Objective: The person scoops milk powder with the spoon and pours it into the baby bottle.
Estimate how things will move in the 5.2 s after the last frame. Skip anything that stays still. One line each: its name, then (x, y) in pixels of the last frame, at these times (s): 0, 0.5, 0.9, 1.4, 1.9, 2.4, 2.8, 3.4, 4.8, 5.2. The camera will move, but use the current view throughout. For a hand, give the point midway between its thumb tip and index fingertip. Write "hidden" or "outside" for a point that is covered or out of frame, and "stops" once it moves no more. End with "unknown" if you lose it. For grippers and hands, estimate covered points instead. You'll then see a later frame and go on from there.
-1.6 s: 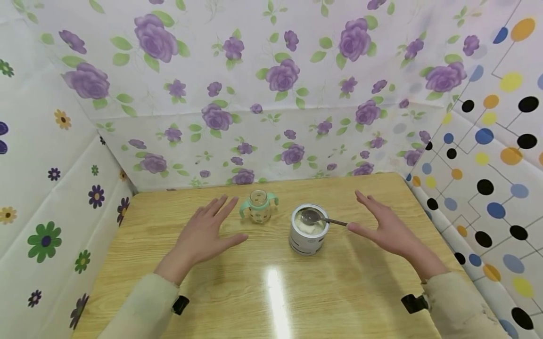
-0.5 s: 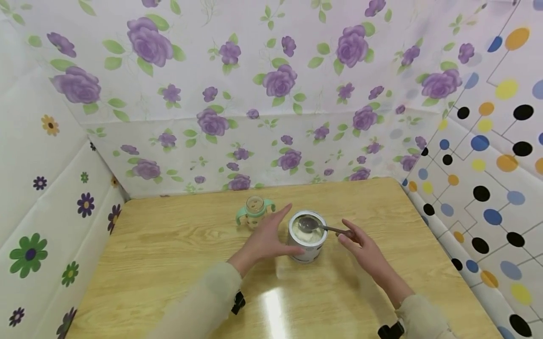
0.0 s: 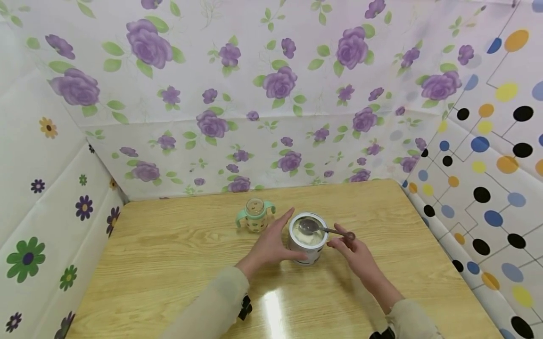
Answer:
right hand: (330, 230) (325, 240) (331, 234) (331, 219) (327, 216) (316, 222) (316, 232) (316, 233) (329, 221) (330, 223)

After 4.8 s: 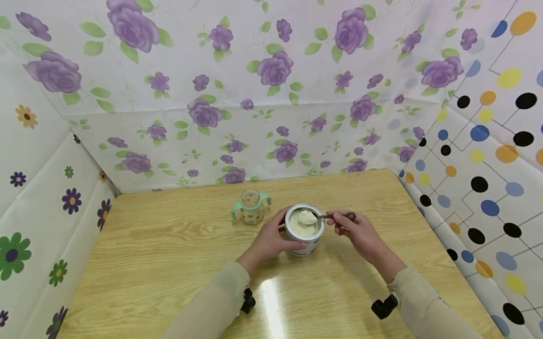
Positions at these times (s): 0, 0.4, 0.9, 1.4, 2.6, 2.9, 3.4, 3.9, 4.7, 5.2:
metal spoon with ring-ended handle: (324, 217) (325, 219) (325, 217) (324, 218) (323, 218) (323, 218) (323, 218) (324, 219) (325, 213) (311, 184)
left hand: (298, 223) (299, 223) (299, 224) (299, 223) (293, 220) (279, 212) (249, 196) (247, 198) stops
right hand: (326, 214) (327, 215) (328, 212) (326, 212) (325, 211) (326, 212) (325, 212) (326, 214) (329, 207) (314, 178)

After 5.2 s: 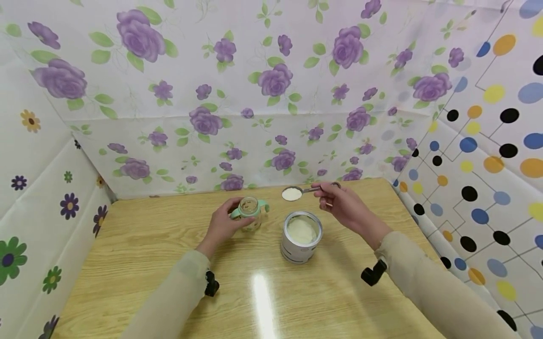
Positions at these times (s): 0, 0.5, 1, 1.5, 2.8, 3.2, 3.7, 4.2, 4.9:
metal spoon with ring-ended handle: (310, 190) (281, 179) (267, 185) (262, 189) (259, 198) (260, 198) (270, 186) (298, 187) (321, 218)
right hand: (313, 185) (284, 174) (268, 178) (260, 184) (254, 199) (256, 196) (272, 179) (302, 181) (324, 211)

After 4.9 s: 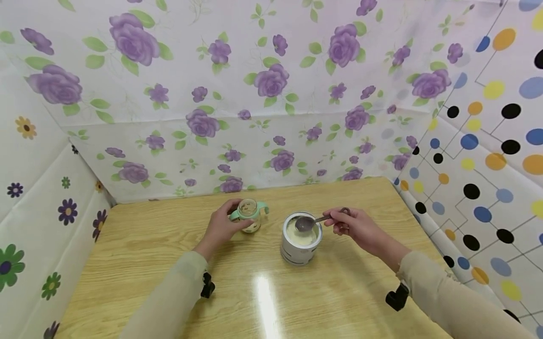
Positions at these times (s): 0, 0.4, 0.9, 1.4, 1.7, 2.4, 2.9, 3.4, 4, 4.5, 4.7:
metal spoon with ring-ended handle: (321, 218) (321, 223) (320, 223) (320, 224) (319, 225) (321, 225) (319, 224) (313, 222) (309, 231) stops
left hand: (247, 210) (245, 205) (257, 202) (277, 219) (285, 227) (292, 231) stops
right hand: (323, 212) (323, 216) (322, 216) (321, 216) (320, 218) (320, 221) (320, 222) (312, 220) (306, 227) (311, 225) (312, 224)

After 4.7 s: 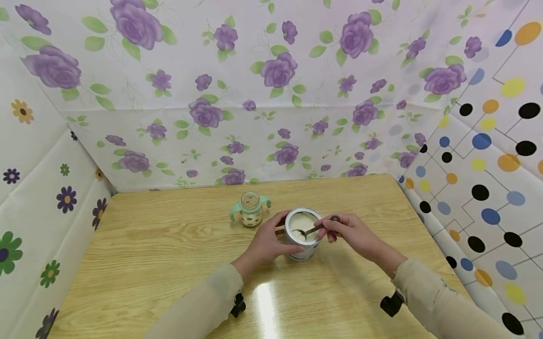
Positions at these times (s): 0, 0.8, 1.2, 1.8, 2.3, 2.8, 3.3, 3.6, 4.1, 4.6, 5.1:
metal spoon with ring-ended handle: (316, 229) (323, 222) (324, 221) (324, 223) stops
left hand: (296, 228) (297, 228) (297, 228) (297, 228) (297, 228) (297, 228) (297, 228) (295, 227) (282, 219) (260, 208) (248, 200)
right hand: (316, 221) (330, 218) stops

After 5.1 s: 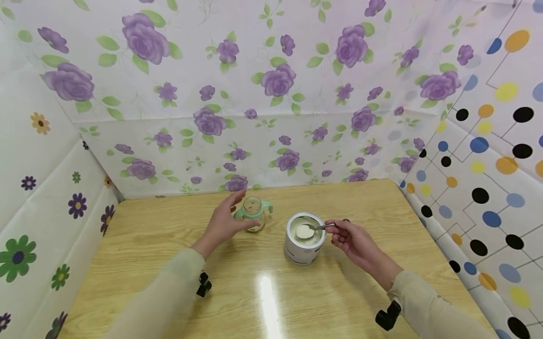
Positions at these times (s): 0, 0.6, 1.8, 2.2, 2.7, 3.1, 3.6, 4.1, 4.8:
metal spoon with ring-ended handle: (322, 227) (322, 227) (325, 216) (319, 197) (289, 184) (276, 186) (269, 191) (264, 194) (262, 201)
right hand: (327, 220) (327, 220) (334, 209) (327, 190) (298, 177) (281, 178) (273, 182) (265, 186) (260, 197)

